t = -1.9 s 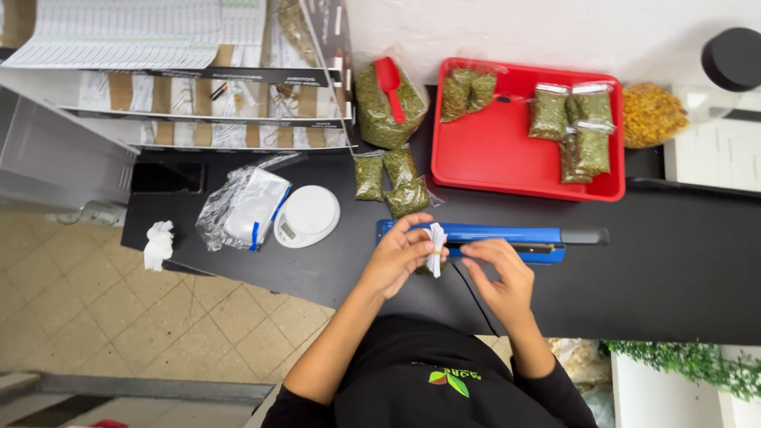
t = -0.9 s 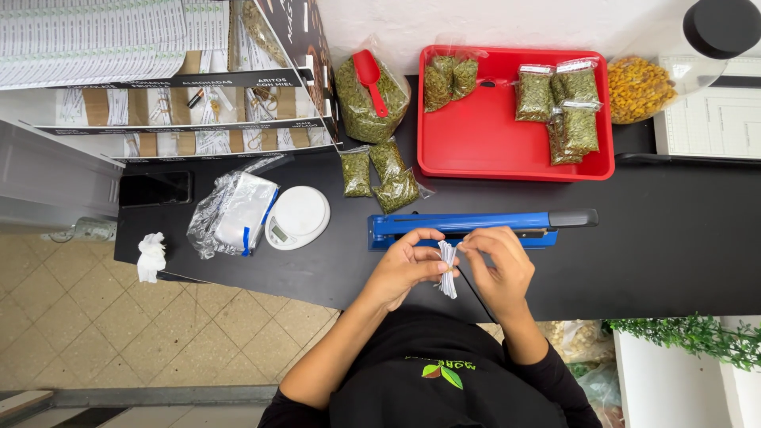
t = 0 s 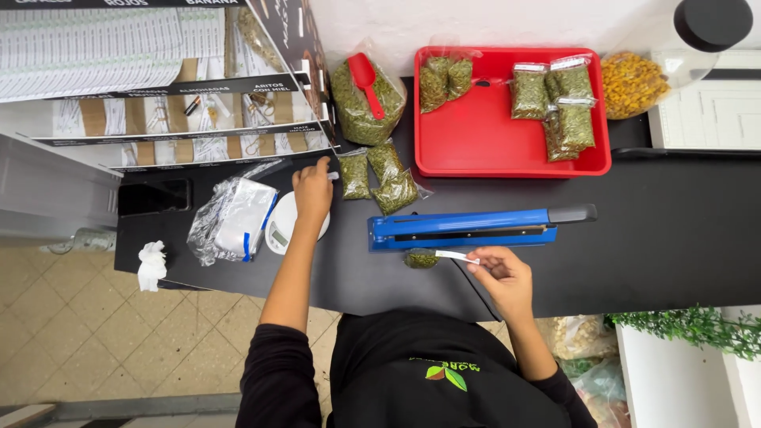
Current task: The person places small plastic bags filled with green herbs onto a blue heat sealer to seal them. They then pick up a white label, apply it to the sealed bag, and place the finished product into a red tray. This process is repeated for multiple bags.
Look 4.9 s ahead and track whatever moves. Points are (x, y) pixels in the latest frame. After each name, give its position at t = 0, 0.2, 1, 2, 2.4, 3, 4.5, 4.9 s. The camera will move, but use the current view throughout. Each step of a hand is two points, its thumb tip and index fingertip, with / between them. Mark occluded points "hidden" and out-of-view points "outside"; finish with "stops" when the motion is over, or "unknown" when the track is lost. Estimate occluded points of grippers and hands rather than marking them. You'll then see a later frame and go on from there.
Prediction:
single white label strip: (457, 257) (455, 256) (470, 276) (431, 253) (416, 244) hidden hidden hidden
left hand: (326, 182)/(326, 158) (356, 200)/(359, 190) (422, 256)/(425, 241) (416, 255)/(418, 248) (406, 252)/(411, 244) (406, 251)/(410, 244) (404, 250)/(405, 242) (404, 249)/(406, 239)
right hand: (469, 267)/(476, 253) (469, 264)/(475, 252) (472, 273)/(473, 256) (436, 250)/(410, 238) (428, 250)/(412, 233) (425, 250)/(415, 233) stops

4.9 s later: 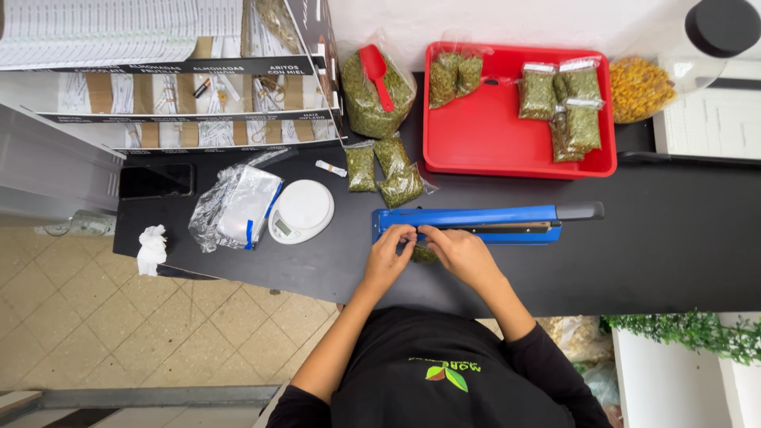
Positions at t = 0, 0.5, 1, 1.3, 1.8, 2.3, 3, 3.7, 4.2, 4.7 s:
small clear bag of green herbs: (424, 253) (421, 255) (423, 252) (427, 251) (431, 252) (430, 251) (441, 252) (441, 253) (440, 253) (434, 252)
left hand: (412, 241)/(414, 231) (410, 240)/(413, 230) (411, 239)/(414, 229) (411, 239)/(411, 229) (415, 239)/(414, 227) (415, 239)/(415, 228) (440, 246)/(444, 238) (437, 246)/(440, 236) (437, 246)/(438, 237) (423, 242)/(426, 232)
right hand: (430, 245)/(422, 231) (433, 256)/(424, 238) (430, 257)/(423, 234) (451, 255)/(446, 237) (457, 247)/(461, 239) (450, 252)/(452, 246) (452, 248)/(453, 245) (449, 244)/(450, 244) stops

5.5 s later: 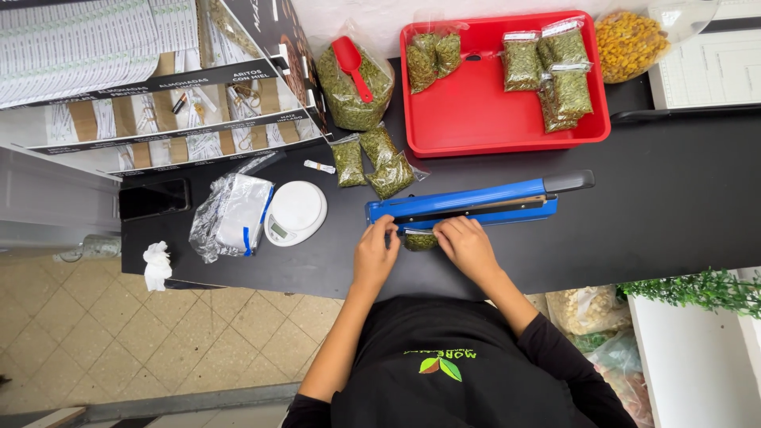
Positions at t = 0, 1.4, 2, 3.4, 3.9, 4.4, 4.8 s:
right hand: (436, 233)/(436, 232) (419, 238)/(414, 228) (415, 236)/(408, 220) (428, 235)/(424, 230) (449, 231)/(443, 232) (443, 239)/(442, 235) (444, 237)/(443, 233)

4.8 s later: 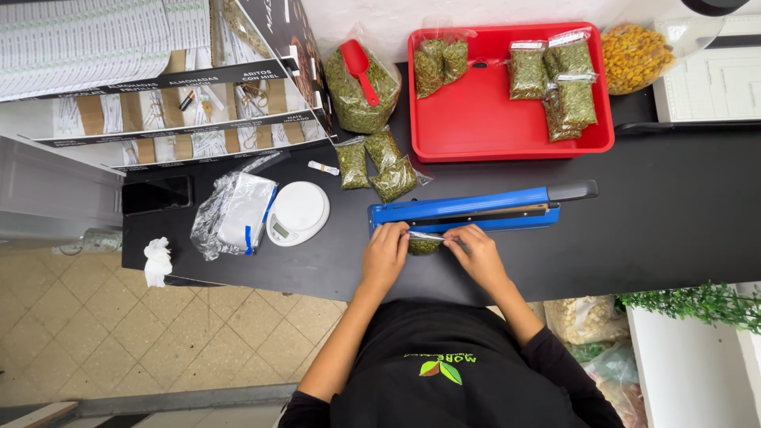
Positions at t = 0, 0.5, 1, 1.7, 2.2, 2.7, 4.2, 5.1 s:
single white label strip: (426, 235) hidden hidden (432, 236) (430, 235) (435, 236) (493, 273) (515, 247)
small clear bag of green herbs: (423, 245) hidden hidden (429, 244) (429, 244) (433, 245) (484, 279) (511, 270)
left hand: (407, 234)/(408, 229) (442, 240)/(447, 231) (440, 239)/(444, 231) (416, 232)/(419, 222) (396, 229)/(400, 218) (419, 235)/(423, 224) (477, 274)/(490, 257) (495, 245)/(493, 227)
right hand: (446, 241)/(446, 237) (448, 242)/(448, 238) (446, 241)/(444, 238) (447, 240)/(447, 242) (452, 238)/(452, 240) (454, 238)/(454, 239) (500, 290)/(496, 255) (507, 276)/(519, 250)

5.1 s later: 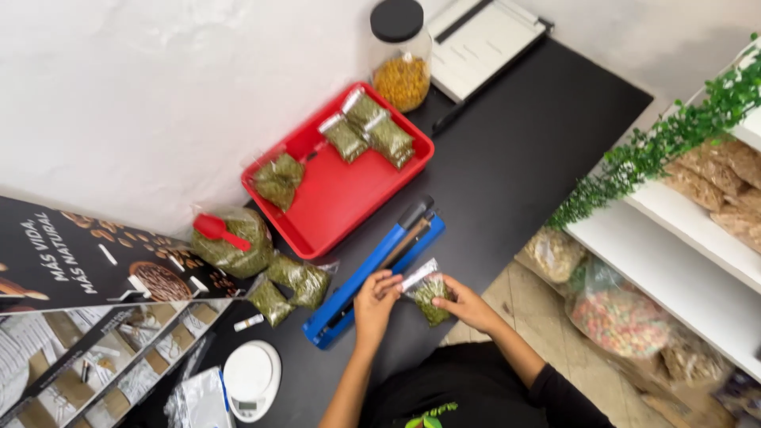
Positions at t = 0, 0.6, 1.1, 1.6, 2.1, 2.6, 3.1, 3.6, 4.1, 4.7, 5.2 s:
small clear bag of green herbs: (429, 295) (428, 291) (433, 291) (434, 290) (435, 288) (437, 289) (424, 276) (421, 275) stops
left hand: (401, 287)/(392, 273) (399, 286)/(390, 278) (409, 283)/(396, 276) (406, 283)/(396, 273) (407, 285)/(400, 272) (411, 282)/(408, 268) (405, 280)/(404, 269) (405, 277)/(404, 269) (401, 276)/(406, 266) (400, 278)/(403, 266) (398, 280)/(394, 268)
right hand: (431, 301)/(426, 272) (430, 293)/(423, 272) (431, 294)/(425, 274) (433, 294)/(426, 274) (433, 293)/(427, 272) (433, 295)/(429, 275) (423, 284)/(416, 271) (425, 262)/(423, 261) (426, 259)/(420, 263) (421, 257)/(417, 259) (422, 257)/(418, 256)

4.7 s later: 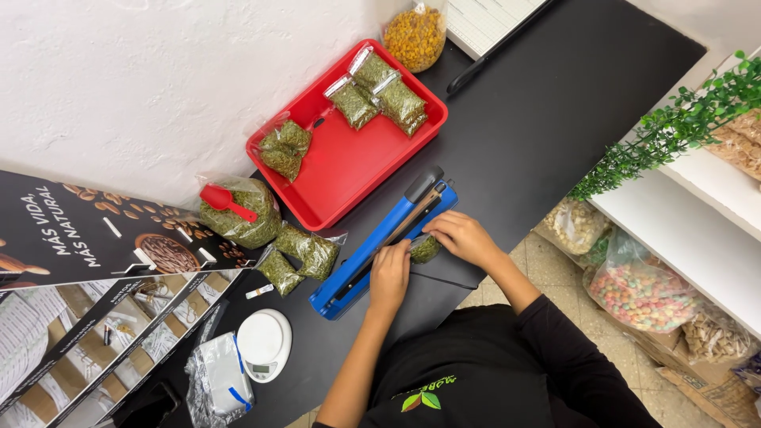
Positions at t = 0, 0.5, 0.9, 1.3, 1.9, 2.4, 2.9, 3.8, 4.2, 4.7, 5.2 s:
left hand: (407, 252)/(410, 240) (405, 254)/(401, 242) (403, 257)/(399, 255) (398, 255)/(394, 253) (418, 254)/(421, 245) (416, 247)/(417, 241) (419, 246)/(418, 240) (404, 252)/(401, 249) stops
right hand: (429, 231)/(425, 233) (430, 231)/(426, 230) (433, 234)/(431, 234) (428, 239)/(429, 237) (427, 240)/(429, 239) (427, 239)/(428, 237) (428, 238)/(429, 237) (428, 236)/(428, 235) (429, 236)/(429, 234) (430, 236)/(426, 229) (404, 251)/(404, 251)

